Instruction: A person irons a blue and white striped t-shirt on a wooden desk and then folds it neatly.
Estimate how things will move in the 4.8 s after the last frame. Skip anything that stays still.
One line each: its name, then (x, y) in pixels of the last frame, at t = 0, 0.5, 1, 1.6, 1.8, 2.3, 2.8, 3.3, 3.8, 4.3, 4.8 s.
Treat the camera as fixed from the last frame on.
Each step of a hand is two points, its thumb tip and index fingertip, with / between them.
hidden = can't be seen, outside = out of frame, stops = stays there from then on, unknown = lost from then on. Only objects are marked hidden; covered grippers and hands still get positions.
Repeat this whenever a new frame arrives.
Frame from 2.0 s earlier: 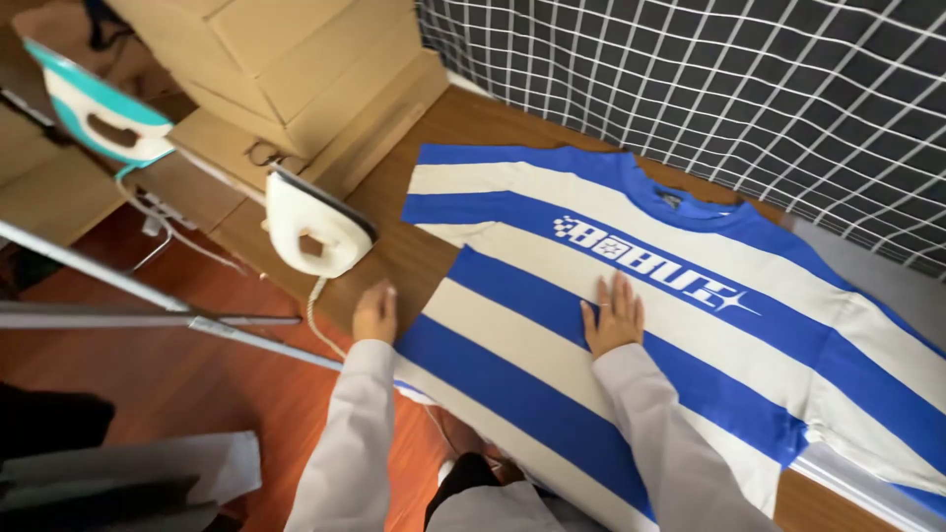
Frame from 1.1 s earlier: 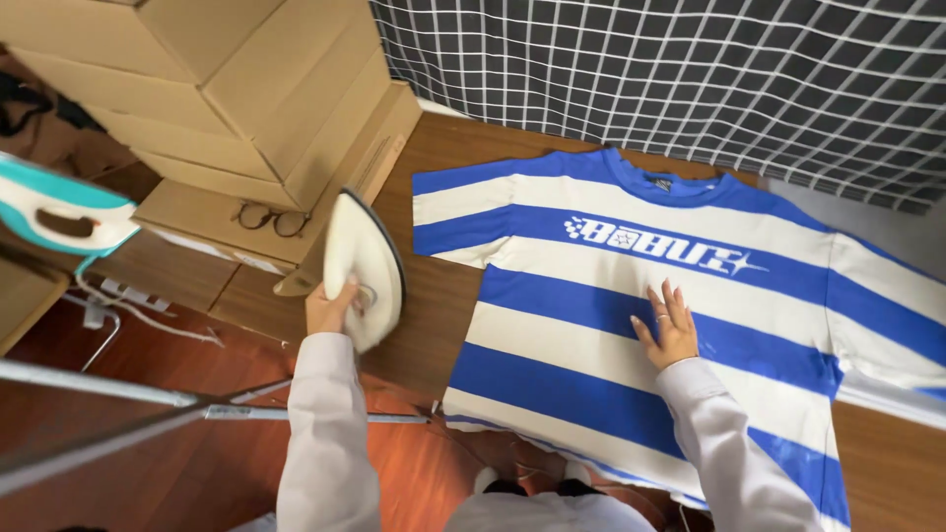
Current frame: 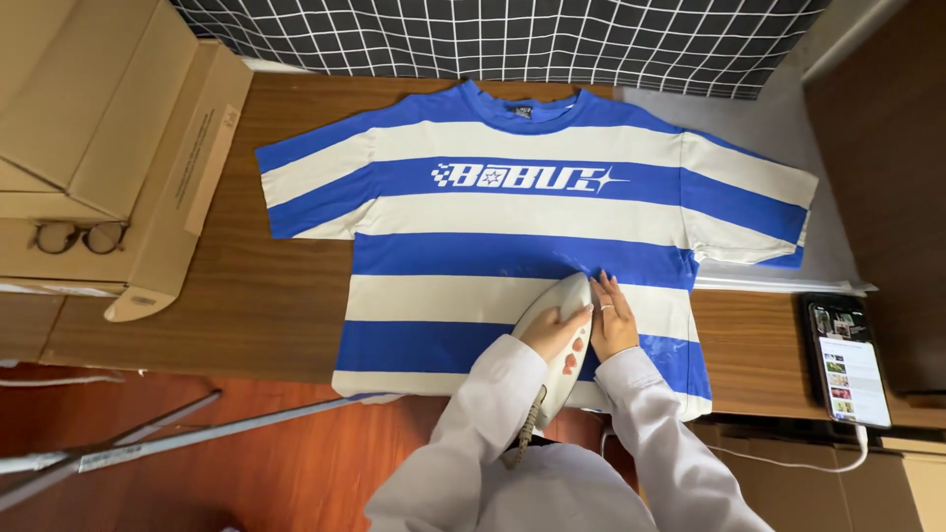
white clothes iron: (556, 343) (434, 355) (340, 355) (509, 343) (478, 344) (327, 359) (471, 311) (470, 284) (393, 288) (347, 354) (479, 342)
left hand: (613, 316)/(587, 328) (436, 317)/(427, 332) (364, 310)/(341, 324) (538, 304)/(522, 320) (504, 299)/(480, 313) (331, 307)/(322, 330) (491, 271)/(478, 278) (497, 242)/(480, 257) (387, 242)/(380, 257) (340, 314)/(339, 327) (497, 308)/(490, 324)
right hand: (598, 303)/(593, 282) (597, 310)/(592, 288) (593, 308)/(586, 287) (555, 303)/(544, 285) (553, 303)/(542, 285) (551, 299)/(540, 282) (553, 301)/(547, 280) stops

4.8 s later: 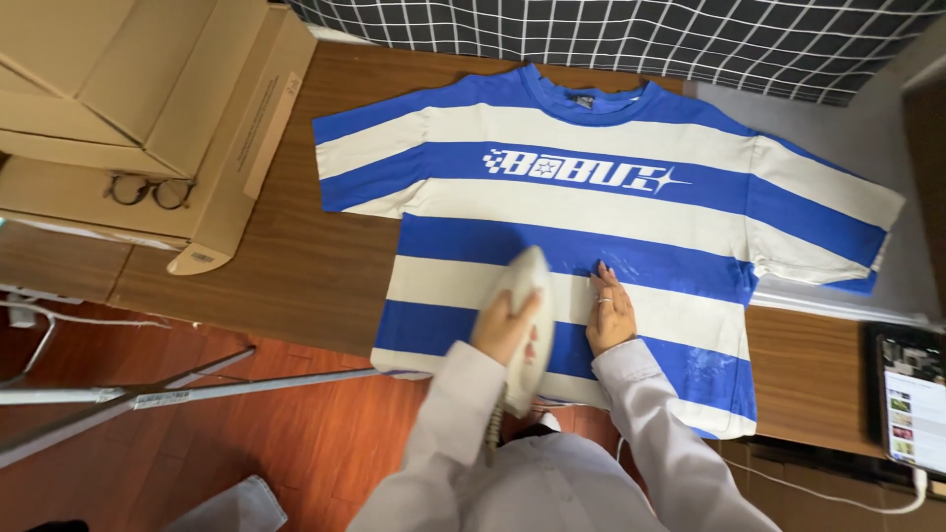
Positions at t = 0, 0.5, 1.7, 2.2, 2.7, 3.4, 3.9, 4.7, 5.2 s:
white clothes iron: (522, 328) (520, 346) (481, 308) (502, 337) (588, 351) (720, 396) (516, 346) (785, 442) (647, 387)
left hand: (543, 296)/(533, 311) (544, 315)/(528, 328) (485, 276)/(493, 299) (450, 272)/(447, 265) (465, 284)/(452, 254) (467, 286)/(452, 261) (450, 282)/(447, 261) (461, 284)/(453, 263) (535, 302)/(533, 276)
right hand: (599, 296)/(592, 278) (602, 294)/(591, 277) (488, 303)/(499, 295) (503, 329)/(512, 320) (580, 365)/(613, 344) (697, 396)/(747, 390) (504, 365)/(524, 340) (795, 455)/(817, 469) (639, 403)/(666, 384)

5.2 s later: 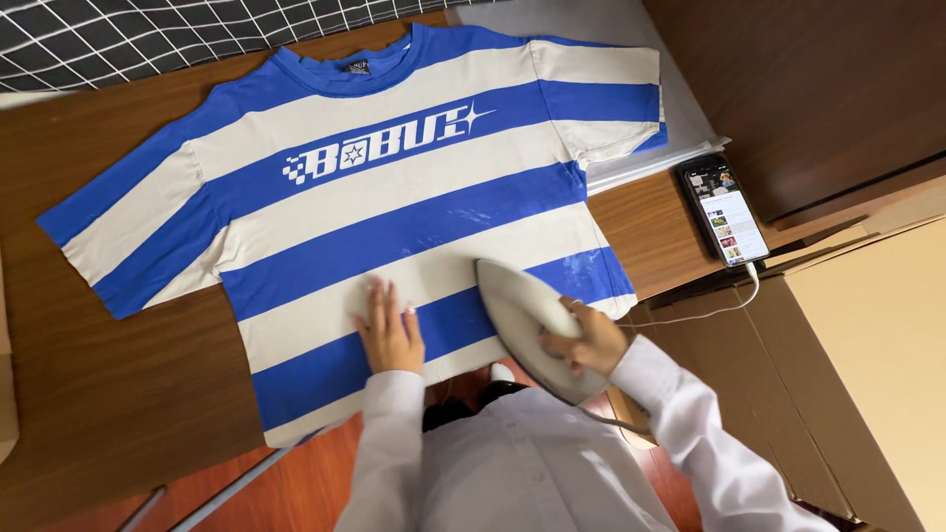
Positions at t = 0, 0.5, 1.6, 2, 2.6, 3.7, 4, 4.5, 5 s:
white clothes iron: (541, 328) (646, 311) (457, 313) (512, 255) (586, 241) (598, 266) (618, 264) (472, 259) (511, 237)
left hand: (409, 306)/(393, 283) (433, 306)/(410, 279) (400, 302)/(382, 276) (420, 293)/(391, 272) (411, 288)/(382, 268) (300, 255)/(269, 241) (287, 254)/(254, 239) (274, 266)/(239, 253) (256, 271)/(221, 258)
right hand: (540, 348)/(555, 315) (657, 326)/(663, 311) (434, 296)/(440, 286) (502, 232)/(516, 221) (581, 213)/(603, 210) (607, 248)/(604, 254) (617, 251)/(615, 252) (457, 240)/(464, 237) (504, 203)/(523, 209)

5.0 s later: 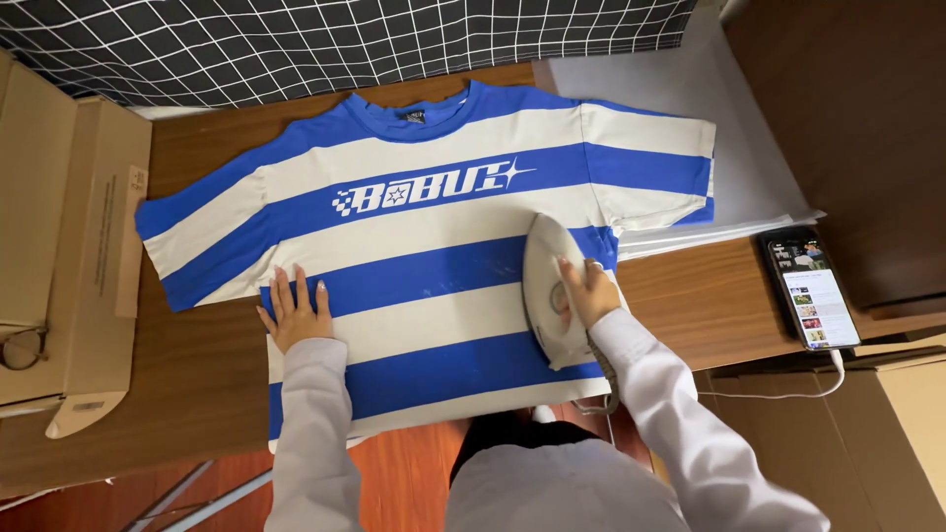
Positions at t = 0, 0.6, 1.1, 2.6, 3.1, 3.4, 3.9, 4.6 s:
white clothes iron: (557, 291) (536, 285) (533, 272) (494, 232) (559, 190) (537, 206) (484, 192) (489, 119)
left hand: (323, 285)/(300, 269) (325, 280)/(301, 263) (325, 279)/(301, 260) (443, 224)/(430, 201) (442, 222)/(429, 198) (451, 204)/(447, 185) (449, 153)/(452, 139) (468, 91)/(476, 86)
right hand: (553, 259)/(576, 264) (520, 267)/(524, 273) (522, 248)/(530, 258) (484, 209)/(494, 216) (559, 152)/(565, 168) (522, 187)/(536, 184) (468, 172)/(473, 178) (481, 87)/(485, 101)

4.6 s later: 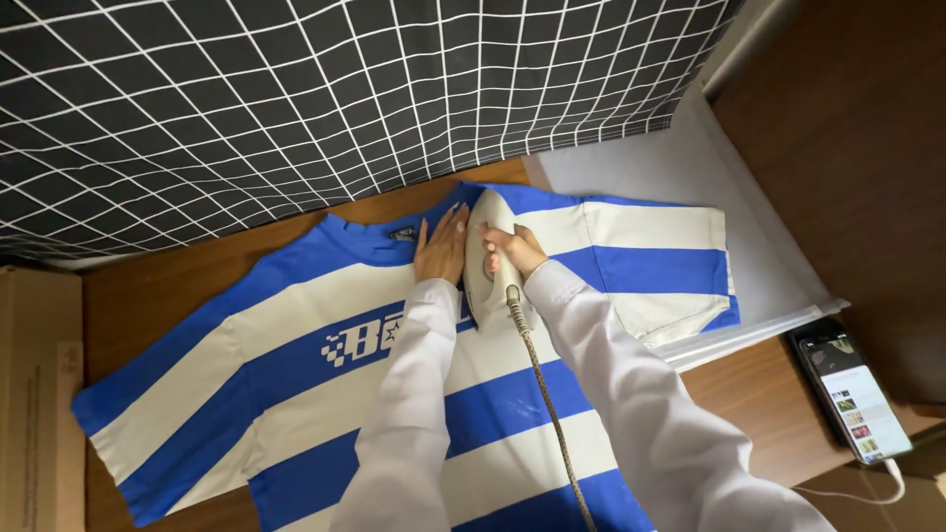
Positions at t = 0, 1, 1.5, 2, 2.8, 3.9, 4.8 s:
white clothes iron: (491, 259) (548, 277) (495, 334) (544, 330) (546, 311) (495, 452) (582, 404)
left hand: (462, 224)/(467, 208) (469, 235)/(470, 213) (438, 285)/(444, 275) (462, 303)/(445, 280) (457, 308)/(450, 282) (429, 400)/(420, 377) (457, 407)/(445, 387)
right hand: (480, 228)/(483, 234) (552, 234)/(555, 246) (510, 282)/(482, 303) (565, 276)/(534, 295) (566, 254)/(538, 276) (496, 383)/(472, 424) (618, 347)/(586, 356)

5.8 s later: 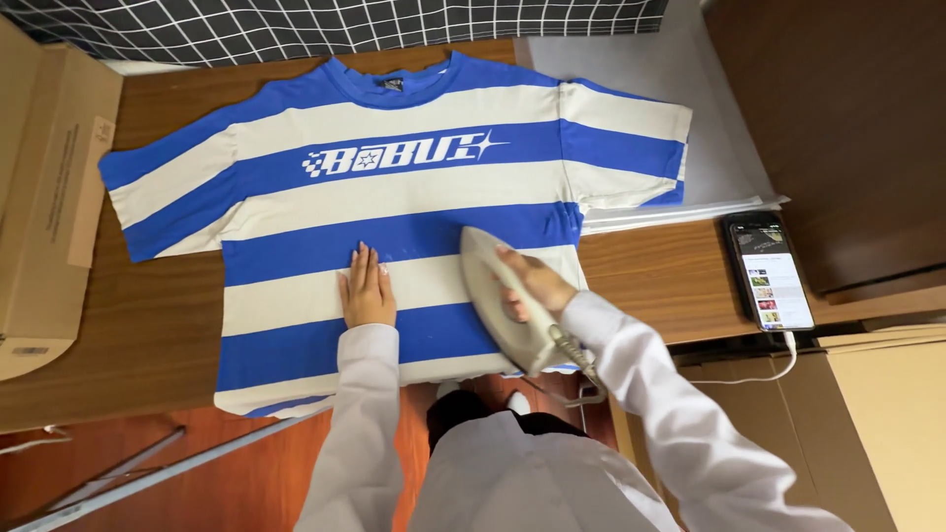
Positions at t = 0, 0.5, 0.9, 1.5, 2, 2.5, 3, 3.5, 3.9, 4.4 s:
white clothes iron: (507, 300) (602, 324) (501, 356) (507, 380) (591, 386) (445, 392) (594, 375) (620, 303) (633, 229) (605, 175)
left hand: (383, 269)/(375, 251) (379, 269)/(373, 250) (381, 307)/(380, 288) (380, 314)/(374, 291) (377, 317)/(374, 298) (371, 319)/(373, 297) (398, 317)/(384, 292) (497, 266)/(482, 232) (538, 212)/(527, 186) (549, 165)/(546, 141)
right hand: (499, 247)/(496, 277) (606, 270)/(598, 299) (498, 315)/(497, 327) (506, 341)/(506, 354) (576, 343)/(582, 356) (415, 371)/(438, 363) (582, 337)/(590, 350) (612, 267)/(621, 285) (622, 200)/(629, 205) (591, 137)/(595, 149)

